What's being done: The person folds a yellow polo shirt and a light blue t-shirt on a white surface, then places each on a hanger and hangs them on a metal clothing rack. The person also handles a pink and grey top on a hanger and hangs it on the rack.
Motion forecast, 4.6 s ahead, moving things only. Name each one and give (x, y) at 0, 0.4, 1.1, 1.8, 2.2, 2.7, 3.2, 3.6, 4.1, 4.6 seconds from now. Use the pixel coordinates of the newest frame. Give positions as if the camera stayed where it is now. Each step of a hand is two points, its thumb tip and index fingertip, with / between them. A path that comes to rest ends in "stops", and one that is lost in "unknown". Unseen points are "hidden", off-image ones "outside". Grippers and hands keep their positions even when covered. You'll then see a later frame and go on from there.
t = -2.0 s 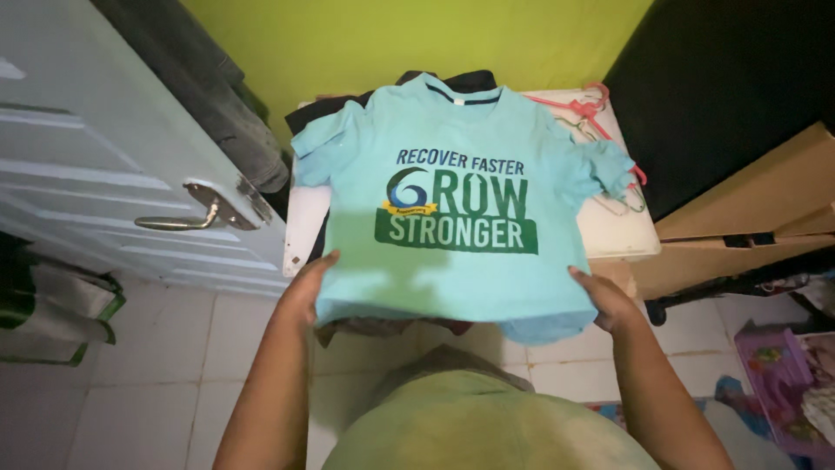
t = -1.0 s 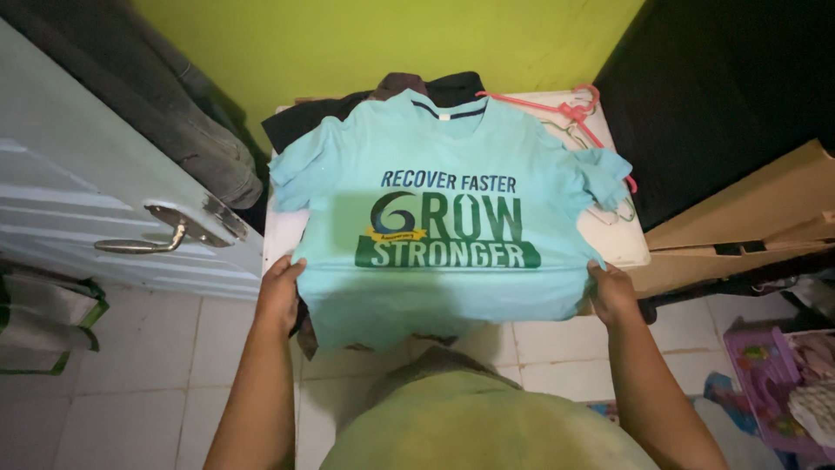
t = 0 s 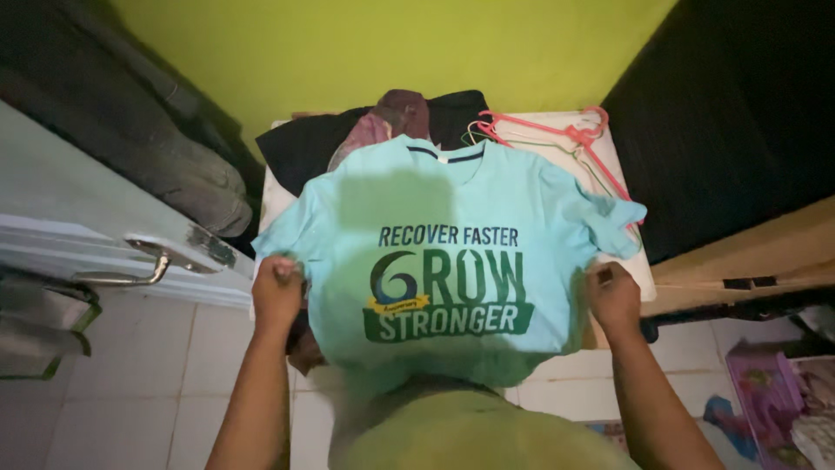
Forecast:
light blue printed t-shirt: (446, 266) (436, 279) (427, 253) (418, 233) (419, 231) (411, 239) (411, 235) (404, 238) stops
left hand: (298, 270)/(290, 264) (325, 210)/(314, 192) (295, 130)/(288, 124) (433, 239)/(425, 200) (345, 238)/(323, 206) (227, 192)/(211, 186) (410, 257)/(399, 209) (319, 228)/(297, 197) (430, 253)/(437, 215) (270, 173)/(251, 141)
right hand: (588, 274)/(594, 271) (544, 204)/(546, 191) (543, 129)/(549, 124) (458, 228)/(458, 197) (459, 230)/(459, 202) (452, 239)/(455, 210) (453, 232)/(457, 204) (453, 229)/(461, 200) (449, 238)/(456, 205) (446, 233)/(457, 206)

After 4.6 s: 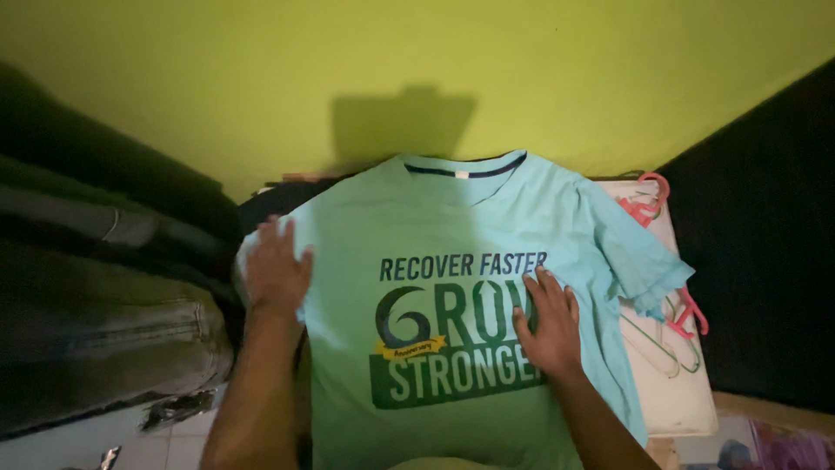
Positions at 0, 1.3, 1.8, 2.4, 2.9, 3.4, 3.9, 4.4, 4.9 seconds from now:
left hand: (312, 251)/(290, 218) (470, 320)/(465, 270) (333, 279)/(305, 246) (525, 449)/(535, 399) (338, 453)/(315, 422) (434, 367)/(423, 329) (432, 371)/(423, 337) (447, 371)/(435, 338) (444, 368)/(432, 335)
right hand: (519, 311)/(529, 278) (515, 302)/(525, 269) (514, 303)/(523, 270) (521, 306)/(528, 271) (521, 311)/(526, 278) (463, 384)/(466, 331) (593, 403)/(599, 355) (452, 400)/(439, 350) (516, 273)/(517, 239)

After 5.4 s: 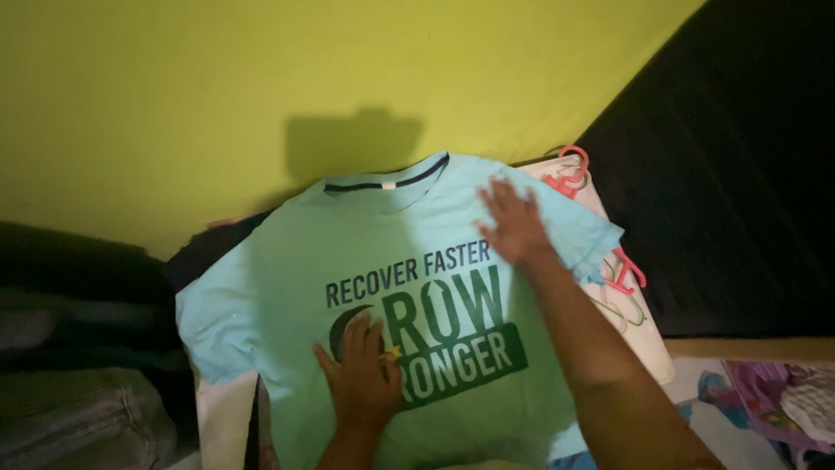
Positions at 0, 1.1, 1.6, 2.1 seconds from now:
pink plastic hanger: (562, 188) (562, 188) (575, 210) (565, 206)
left hand: (391, 360)/(376, 326) (337, 194)/(318, 181) (315, 192)/(311, 181) (309, 201)/(306, 196)
right hand: (477, 229)/(481, 191) (601, 265)/(617, 249) (623, 304)/(624, 292) (617, 260)/(620, 252)

